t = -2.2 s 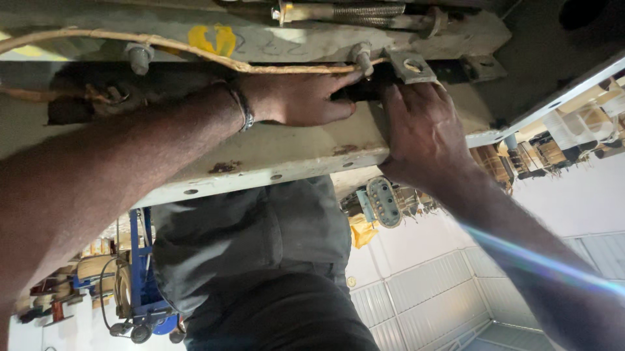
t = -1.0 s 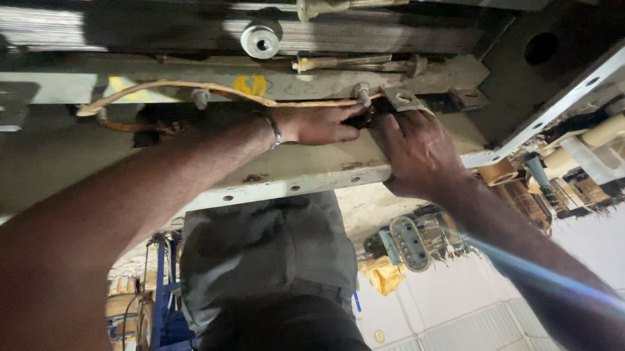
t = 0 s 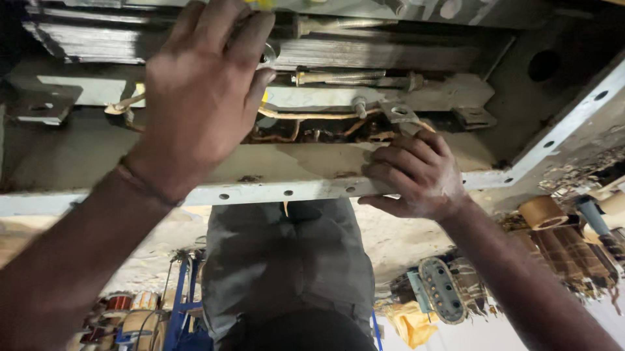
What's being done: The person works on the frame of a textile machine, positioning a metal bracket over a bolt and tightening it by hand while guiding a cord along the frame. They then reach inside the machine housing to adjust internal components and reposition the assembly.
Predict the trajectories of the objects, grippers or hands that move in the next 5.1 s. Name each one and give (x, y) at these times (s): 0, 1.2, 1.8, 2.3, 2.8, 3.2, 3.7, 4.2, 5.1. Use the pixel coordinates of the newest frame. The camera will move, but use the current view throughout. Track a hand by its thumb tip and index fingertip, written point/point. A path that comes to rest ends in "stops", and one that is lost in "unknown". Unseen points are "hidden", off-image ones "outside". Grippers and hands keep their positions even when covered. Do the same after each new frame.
flat steel washer: (268, 53) (315, 137) hidden hidden hidden hidden hidden hidden hidden
left hand: (263, 77)/(261, 23) (302, 136)/(305, 127) (293, 147)/(317, 117) (297, 147)/(313, 130) (298, 146)/(301, 146) (296, 142)/(303, 141) (300, 150)/(309, 137) (301, 157)/(298, 143) (303, 149)/(291, 146)
right hand: (366, 194)/(370, 168) (349, 148)/(345, 130) (339, 137)/(323, 126) (323, 136)/(326, 138) (336, 135)/(316, 126) (377, 127)/(376, 115) (335, 151)/(331, 127) (328, 140)/(327, 127) (326, 138)/(323, 123)

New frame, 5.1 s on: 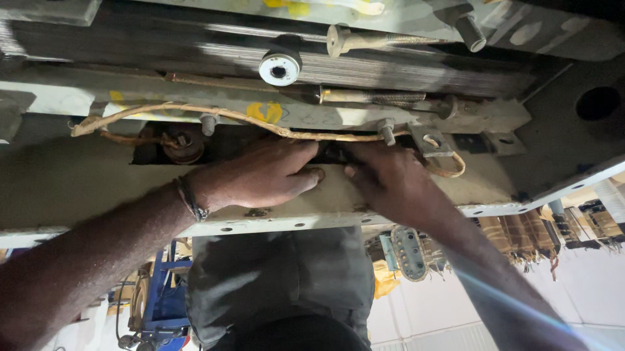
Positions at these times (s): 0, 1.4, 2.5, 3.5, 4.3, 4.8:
left hand: (317, 178)/(301, 167) (319, 190)/(323, 140) (243, 157)/(259, 127) (240, 175)/(231, 172) (243, 237)/(247, 139) (253, 216)/(252, 123)
right hand: (345, 171)/(342, 150) (344, 172)/(341, 149) (281, 193)/(281, 153) (263, 206)/(262, 155) outside outside

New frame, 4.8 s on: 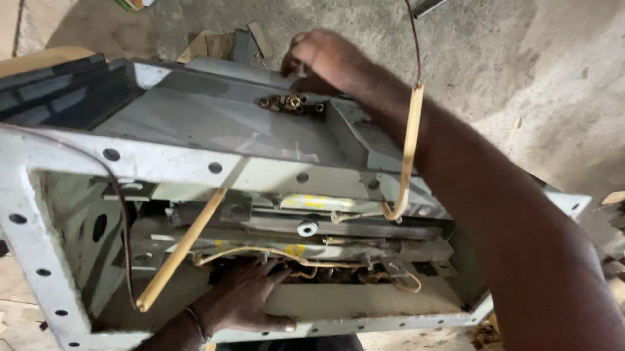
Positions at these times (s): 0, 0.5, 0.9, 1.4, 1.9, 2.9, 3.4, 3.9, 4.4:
left hand: (292, 331)/(290, 266) (292, 301)/(289, 259) (286, 299)/(287, 262) (295, 297)/(287, 254) (276, 283)/(277, 266) (262, 280)/(286, 263) (267, 276)/(281, 265) (261, 278)/(284, 263) (269, 278)/(289, 268)
right hand: (283, 81)/(284, 67) (296, 96)/(287, 90) (298, 97)/(286, 96) (337, 59)/(324, 55) unknown

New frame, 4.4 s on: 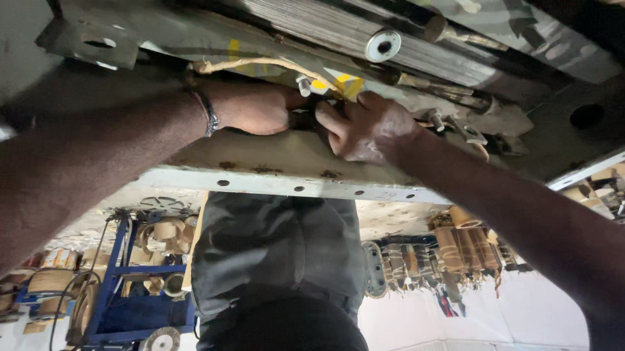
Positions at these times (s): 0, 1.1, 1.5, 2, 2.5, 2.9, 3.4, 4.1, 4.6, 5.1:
left hand: (294, 119)/(319, 111) (305, 121)/(298, 115) (305, 121)/(287, 121) (297, 120)/(282, 122) (301, 122)/(293, 120) (299, 122)/(299, 118) (303, 122)/(317, 112) (296, 121)/(288, 121) (291, 120)/(282, 122) (295, 119)/(302, 115)
right hand: (345, 129)/(356, 128) (345, 121)/(346, 118) (346, 121)/(348, 117) (341, 125)/(344, 119) (346, 121)/(346, 119) (345, 123)/(342, 122) (346, 121)/(339, 120) (342, 113)/(343, 111) (342, 111)/(340, 109) (395, 113)/(397, 105)

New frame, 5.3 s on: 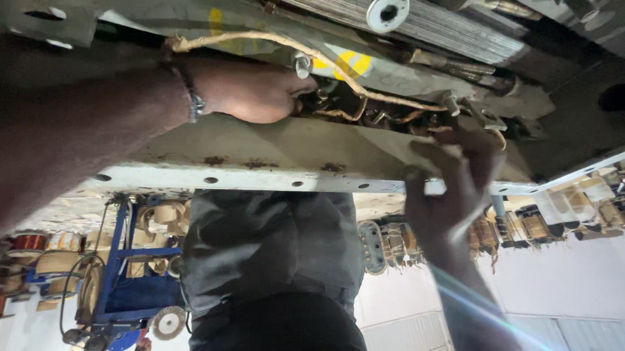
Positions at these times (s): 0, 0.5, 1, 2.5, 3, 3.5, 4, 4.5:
flat steel washer: (388, 13) (388, 13) (388, 13) (388, 13) (388, 13) (373, 14) hidden hidden
left hand: (291, 102)/(299, 96) (316, 103)/(310, 102) (335, 105)/(330, 93) (355, 114)/(340, 108) (344, 124)/(327, 116) (328, 125)/(335, 93) (214, 111)/(195, 99) (211, 109)/(233, 76)
right hand: (414, 153)/(416, 146) (398, 168)/(395, 139) (400, 172)/(397, 141) (406, 185)/(415, 155) (412, 149)/(436, 131) (398, 24)/outside (380, 67)/(397, 52) (281, 104)/(263, 86)

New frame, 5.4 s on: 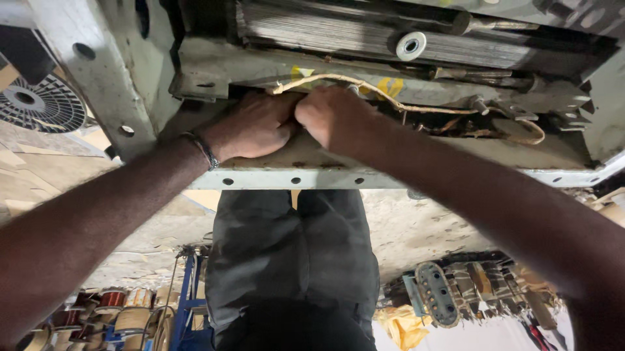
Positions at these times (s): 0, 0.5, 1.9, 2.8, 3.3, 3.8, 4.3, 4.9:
left hand: (291, 128)/(303, 103) (301, 154)/(301, 112) (320, 152)/(310, 119) (317, 186)/(304, 118) (319, 178)/(308, 103) (331, 166)/(321, 92) (330, 158)/(325, 96) (333, 142)/(318, 80)
right hand: (315, 126)/(315, 121) (305, 173)/(310, 136) (437, 72)/(456, 60) outside outside outside outside outside

